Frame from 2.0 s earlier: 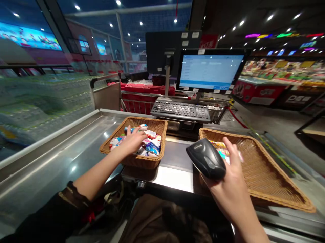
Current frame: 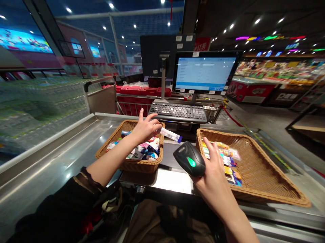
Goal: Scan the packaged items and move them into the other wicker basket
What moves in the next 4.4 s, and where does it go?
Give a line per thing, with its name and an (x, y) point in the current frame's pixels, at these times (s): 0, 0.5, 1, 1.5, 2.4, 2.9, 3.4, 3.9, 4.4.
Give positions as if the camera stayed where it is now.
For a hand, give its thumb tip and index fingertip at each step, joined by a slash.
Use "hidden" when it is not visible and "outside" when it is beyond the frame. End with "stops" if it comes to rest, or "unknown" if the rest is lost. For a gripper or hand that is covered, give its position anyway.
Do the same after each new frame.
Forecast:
black barcode scanner: (190, 159) (236, 141) (292, 163) outside (287, 176) (243, 163) (200, 158) (200, 158) (201, 163)
white and purple snack bar: (171, 135) (181, 137) (223, 155) (224, 165) (218, 165) stops
white and purple snack bar: hidden hidden hidden hidden hidden hidden (124, 140) (169, 140) (189, 142)
left hand: (157, 131)/(161, 129) (169, 133)/(172, 132) (210, 152)/(211, 150) (212, 162)/(213, 162) (156, 145)/(160, 143) (129, 144)/(134, 145) (129, 145)/(133, 144) (157, 137)/(160, 136) (174, 138)/(176, 138)
right hand: (195, 167)/(190, 151) (232, 151)/(232, 141) (286, 171)/(294, 149) outside (271, 182)/(292, 151) (233, 173)/(244, 141) (199, 166)/(198, 141) (199, 167)/(197, 158) (207, 170)/(203, 158)

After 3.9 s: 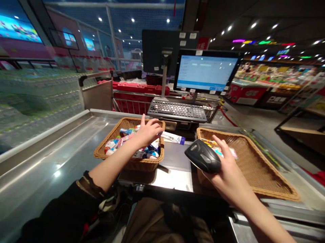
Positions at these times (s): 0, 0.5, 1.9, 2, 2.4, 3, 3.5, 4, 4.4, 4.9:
black barcode scanner: (203, 157) (204, 161) outside outside outside (268, 180) (207, 162) (205, 165) stops
white and purple snack bar: (173, 138) (186, 140) (222, 156) (220, 156) (216, 157) (211, 156) stops
blue candy pack: hidden hidden hidden hidden hidden (151, 148) (151, 148) (151, 145) (151, 143) (152, 138)
left hand: (159, 135)/(162, 134) (175, 137)/(178, 136) (217, 153)/(217, 151) (215, 155)/(215, 153) (210, 155)/(211, 153) (189, 151)/(192, 148) (148, 145)/(147, 142) unknown
right hand: (203, 165)/(201, 157) (210, 168)/(206, 156) outside outside outside (258, 185)/(260, 172) (205, 169)/(205, 158) (202, 173)/(202, 156) (200, 172)/(199, 158) (203, 173)/(201, 160)

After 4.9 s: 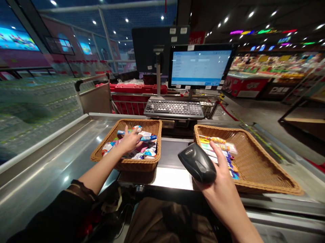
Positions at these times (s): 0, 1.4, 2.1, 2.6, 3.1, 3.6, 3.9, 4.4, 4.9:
black barcode scanner: (198, 163) (225, 159) outside outside (314, 191) (228, 159) (186, 155) (179, 157) (184, 154)
blue candy pack: (148, 138) (184, 135) (218, 139) (212, 140) (213, 144) stops
flat pink packet: (140, 143) (140, 143) (140, 143) (140, 143) (140, 143) (140, 143) (140, 143) (140, 145) (160, 136)
left hand: (142, 141)/(142, 140) (173, 136)/(178, 131) (209, 138)/(210, 138) (202, 138)/(201, 142) (206, 140)/(205, 141) (148, 137)/(149, 136) (132, 143)/(135, 143) (131, 147)/(140, 141) (149, 137)/(158, 128)
right hand: (198, 172)/(195, 158) (224, 169)/(225, 151) (317, 200)/(318, 186) (319, 201)/(318, 191) (299, 196)/(301, 182) (222, 167)/(224, 153) (188, 162)/(185, 153) (182, 164)/(178, 150) (188, 163)/(184, 146)

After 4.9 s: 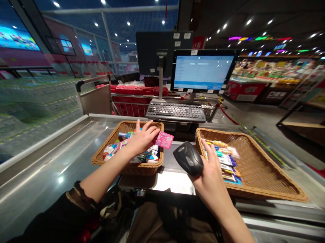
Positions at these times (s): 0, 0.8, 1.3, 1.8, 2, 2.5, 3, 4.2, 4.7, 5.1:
black barcode scanner: (188, 159) (188, 163) (205, 160) (290, 180) (314, 194) (324, 199) (299, 190) (200, 171) (192, 170) (188, 169)
flat pink packet: (164, 140) (167, 141) (173, 141) (222, 145) (234, 152) (231, 158) (229, 178) stops
left hand: (152, 140)/(161, 131) (155, 141)/(164, 132) (159, 140)/(168, 132) (200, 146)/(208, 136) (213, 154)/(217, 144) (213, 164)/(213, 155) (213, 154)/(212, 148) unknown
right hand: (193, 168)/(189, 150) (195, 173)/(189, 156) (209, 169)/(206, 153) (281, 188)/(283, 173) (302, 200)/(305, 186) (319, 204)/(315, 195) (292, 197)/(294, 183) (204, 181)/(198, 170) (198, 178)/(192, 165) (193, 177)/(187, 161)

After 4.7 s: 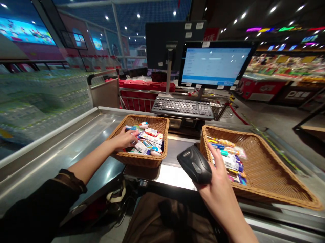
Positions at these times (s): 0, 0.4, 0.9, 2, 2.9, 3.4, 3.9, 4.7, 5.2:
black barcode scanner: (194, 165) (190, 163) (186, 157) (184, 160) (256, 179) (315, 206) (286, 195) (199, 160) (182, 161)
white and purple snack bar: (150, 138) (150, 139) (157, 135) (171, 135) (220, 149) (234, 173) (231, 170) (231, 174) (231, 174)
left hand: (133, 146)/(137, 146) (133, 145)/(135, 147) (146, 135)/(150, 133) (158, 136)/(162, 134) (203, 147)/(206, 147) (221, 167)/(221, 168) (226, 162)/(224, 163) (145, 139)/(146, 137) (129, 150)/(137, 147)
right hand: (200, 173)/(195, 159) (195, 171)/(190, 155) (190, 166)/(186, 152) (192, 169)/(187, 160) (253, 187)/(256, 172) (308, 209)/(305, 196) (280, 200)/(280, 186) (202, 169)/(198, 155) (187, 170)/(181, 156)

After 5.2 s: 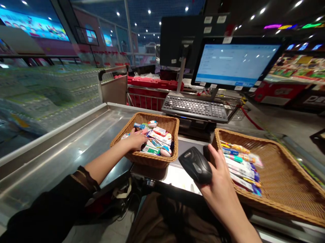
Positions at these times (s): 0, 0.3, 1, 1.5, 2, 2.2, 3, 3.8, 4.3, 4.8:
black barcode scanner: (196, 165) (192, 164) (201, 166) (217, 172) outside outside outside (265, 169) (239, 162) (234, 160)
green and white packet: (151, 151) (154, 145) (190, 143) (206, 146) (258, 167) (268, 173) (257, 182) hidden hidden hidden
white and purple snack bar: hidden hidden hidden hidden hidden hidden hidden hidden (155, 145) (182, 137)
left hand: (138, 148)/(145, 146) (144, 144)/(149, 140) (173, 143)/(180, 137) (186, 144)/(190, 139) (227, 160)/(232, 155) (238, 167)/(240, 162) (232, 174)/(234, 171) (157, 137)/(159, 136) (146, 144)/(150, 144) (172, 138)/(174, 135)
right hand: (201, 175)/(195, 160) (198, 174)/(191, 156) (211, 179)/(202, 161) (228, 184)/(218, 162) (319, 226)/(318, 213) outside outside (259, 179)/(260, 165) (236, 171)/(238, 156) (233, 170)/(233, 156)

